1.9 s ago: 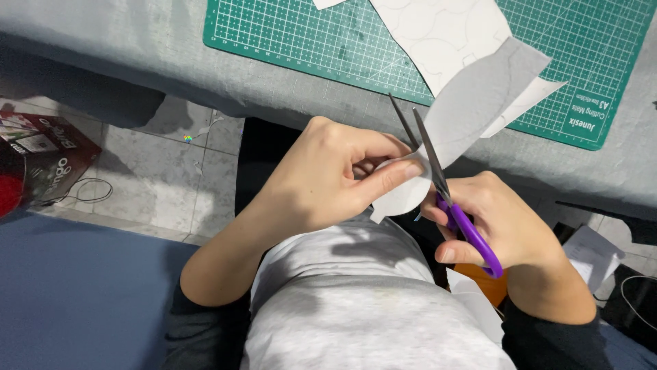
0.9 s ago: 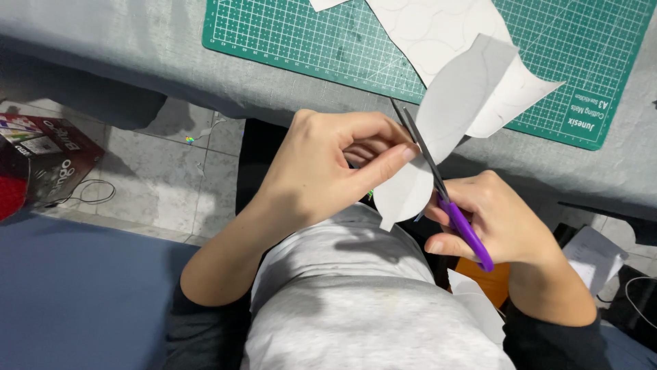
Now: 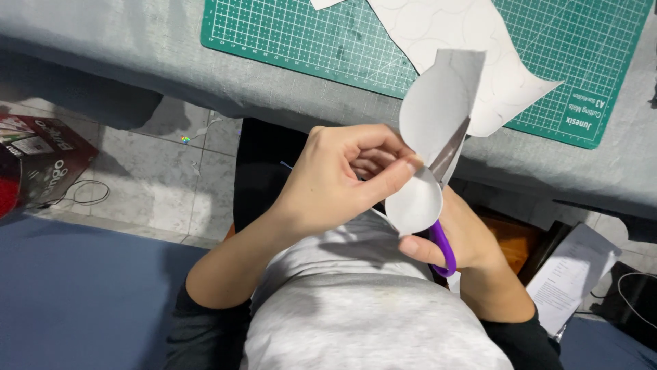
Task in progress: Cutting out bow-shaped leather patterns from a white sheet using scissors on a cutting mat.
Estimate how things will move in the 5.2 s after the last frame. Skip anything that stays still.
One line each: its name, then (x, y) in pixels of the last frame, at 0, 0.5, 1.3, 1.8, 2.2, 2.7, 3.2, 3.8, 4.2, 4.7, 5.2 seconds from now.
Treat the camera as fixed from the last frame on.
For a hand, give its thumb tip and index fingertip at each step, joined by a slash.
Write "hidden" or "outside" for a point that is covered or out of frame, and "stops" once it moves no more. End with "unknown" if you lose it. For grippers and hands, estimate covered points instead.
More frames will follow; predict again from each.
left hand: (411, 168)/(415, 161) (417, 172)/(419, 161) (422, 157)/(408, 157) (419, 158)/(408, 161) (419, 154)/(409, 150) (425, 156)/(421, 152) (426, 159)/(423, 155) (425, 161)/(420, 163) (423, 164)/(417, 166) (417, 152)/(411, 156) (418, 157)/(415, 160)
right hand: (405, 251)/(387, 166) (402, 245)/(399, 202) (392, 233)/(400, 220) (394, 235)/(395, 222) (395, 227)/(395, 214) (385, 224)/(385, 186) (387, 226)/(385, 182) (393, 227)/(391, 177) (399, 229)/(396, 166) (394, 226)/(390, 179) (393, 220)/(404, 217)

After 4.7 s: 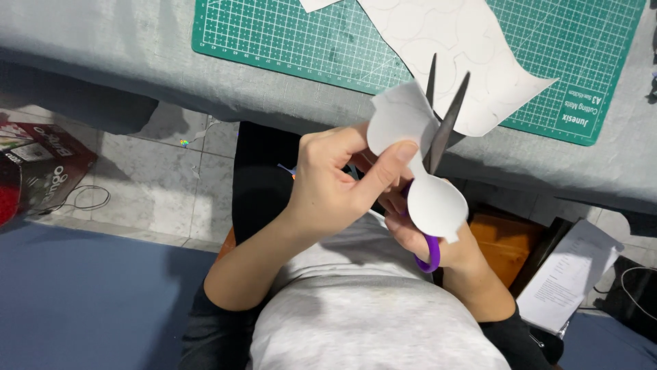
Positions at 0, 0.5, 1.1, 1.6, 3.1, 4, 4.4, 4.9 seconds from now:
white bow-shaped cutout: (417, 168) (416, 173) (411, 178) (404, 177) (390, 180) (379, 178) (378, 184) (377, 190)
left hand: (411, 151)/(405, 154) (412, 155)/(410, 158) (408, 163)/(399, 172) (405, 158)/(396, 165) (405, 154)/(402, 152) (400, 145)/(399, 137) (401, 148)/(401, 145) (401, 152)/(401, 149)
right hand: (392, 225)/(386, 178) (390, 219)/(401, 215) (387, 222)/(394, 212) (398, 226)/(396, 206) (398, 226)/(402, 203) (404, 227)/(419, 219) (406, 227)/(419, 210) (410, 229)/(418, 206)

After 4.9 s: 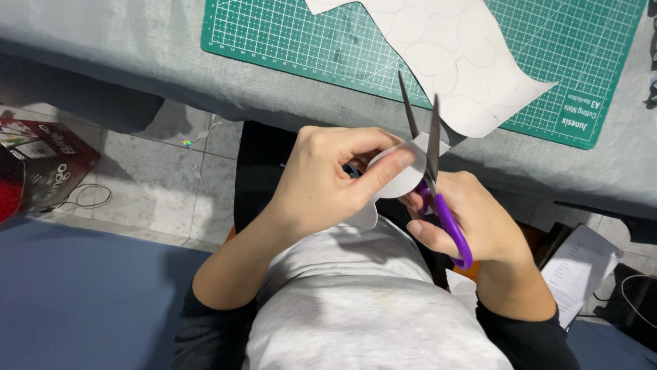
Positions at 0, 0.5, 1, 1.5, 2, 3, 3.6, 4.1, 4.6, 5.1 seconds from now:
purple-handled scissors: (431, 181) (434, 181) (434, 180) (431, 181) (427, 181) (512, 172) (525, 160) (526, 162) (481, 162) (438, 225)
white bow-shaped cutout: (380, 191) (381, 194) (379, 197) (390, 202) (406, 213) outside outside outside stops
large white sheet with traced outlines: (442, 39) (442, 39) (442, 39) (442, 39) (442, 39) (442, 39) (442, 39) (452, 4) (488, 82) (481, 63)
left hand: (405, 154)/(404, 151) (407, 159)/(404, 155) (409, 161)/(405, 157) (407, 152)/(407, 148) (416, 158)/(414, 159) outside outside outside (379, 156)/(359, 169) (409, 172)/(389, 189)
right hand: (412, 230)/(420, 208) (423, 230)/(436, 215) (425, 227)/(440, 217) (412, 229)/(429, 218) (413, 247)/(392, 213) (489, 206)/(474, 199) (500, 195)/(481, 192) (496, 200)/(479, 195) (441, 200)/(450, 200) (416, 263)/(428, 249)

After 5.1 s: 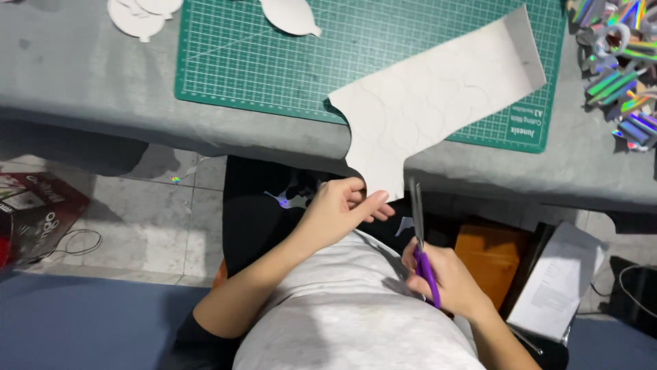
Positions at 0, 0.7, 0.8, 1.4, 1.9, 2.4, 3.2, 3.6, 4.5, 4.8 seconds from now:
purple-handled scissors: (420, 242) (407, 242) (419, 248) (425, 246) (427, 246) (435, 247) (413, 245) (402, 232) stops
large white sheet with traced outlines: (431, 98) (428, 107) (427, 108) (422, 105) (422, 105) (422, 105) (424, 100) (428, 111) stops
left hand: (385, 196)/(369, 212) (385, 202)/(372, 214) (384, 203)/(365, 218) (426, 255)/(428, 244) (433, 258)/(421, 245) (429, 272)/(427, 227) (378, 197)/(381, 192) (386, 208)/(378, 216) (389, 214)/(358, 229) (390, 213)/(367, 230)
right hand: (401, 281)/(414, 265) (399, 285)/(404, 268) (408, 293)/(416, 275) (454, 296)/(390, 253) (461, 295)/(397, 275) (464, 295)/(407, 269) (425, 296)/(408, 276) (404, 281)/(394, 258) (397, 280)/(401, 263) (394, 279)/(401, 263)

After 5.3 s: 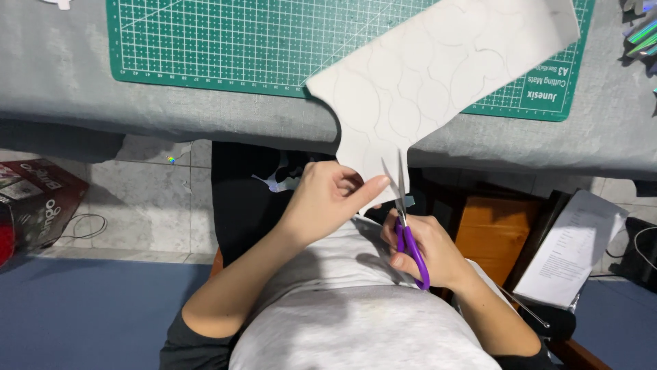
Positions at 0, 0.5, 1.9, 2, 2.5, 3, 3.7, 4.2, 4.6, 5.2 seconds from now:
large white sheet with traced outlines: (433, 69) (420, 74) (414, 75) (413, 75) (415, 78) (419, 75) (425, 81) (426, 89) (432, 97) (431, 101)
left hand: (385, 182)/(371, 189) (399, 193)/(396, 207) (397, 189)/(395, 186) (397, 191)/(394, 190) (395, 196)/(395, 191) (393, 198)/(395, 193) (390, 201)/(387, 199) (386, 203)/(384, 202) (386, 205)/(383, 204) (383, 208)/(378, 205)
right hand: (393, 265)/(399, 244) (403, 260)/(383, 241) (402, 260)/(392, 247) (405, 259)/(391, 245) (407, 263)/(397, 252) (404, 263)/(405, 257) (408, 264)/(405, 253) (405, 268)/(412, 258) (410, 267)/(404, 251) (407, 269)/(413, 254)

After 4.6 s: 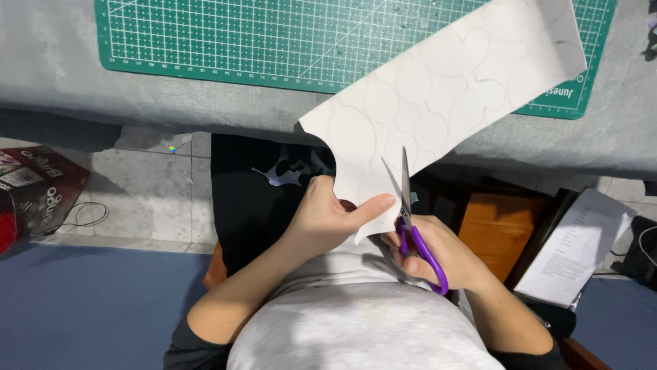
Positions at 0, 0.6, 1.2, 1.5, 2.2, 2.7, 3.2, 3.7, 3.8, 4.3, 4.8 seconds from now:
large white sheet with traced outlines: (438, 90) (439, 95) (443, 104) (443, 107) (445, 107) (446, 111) (452, 120) (455, 125) (457, 129) (462, 136) (463, 137)
left hand: (387, 203)/(384, 202) (384, 206)/(380, 203) (381, 207)/(367, 218) (379, 209)/(367, 218) (376, 208)/(365, 220) (368, 206)/(363, 216) (370, 207)/(360, 221) (368, 207)/(356, 222) (370, 210)/(349, 225) stops
right hand: (411, 268)/(405, 249) (408, 269)/(414, 252) (418, 270)/(412, 249) (417, 270)/(414, 249) (419, 271)/(435, 249) (420, 267)/(423, 242) (424, 269)/(443, 245) (425, 270)/(437, 242) (427, 273)/(432, 241) (423, 269)/(440, 240) (427, 271)/(445, 239)

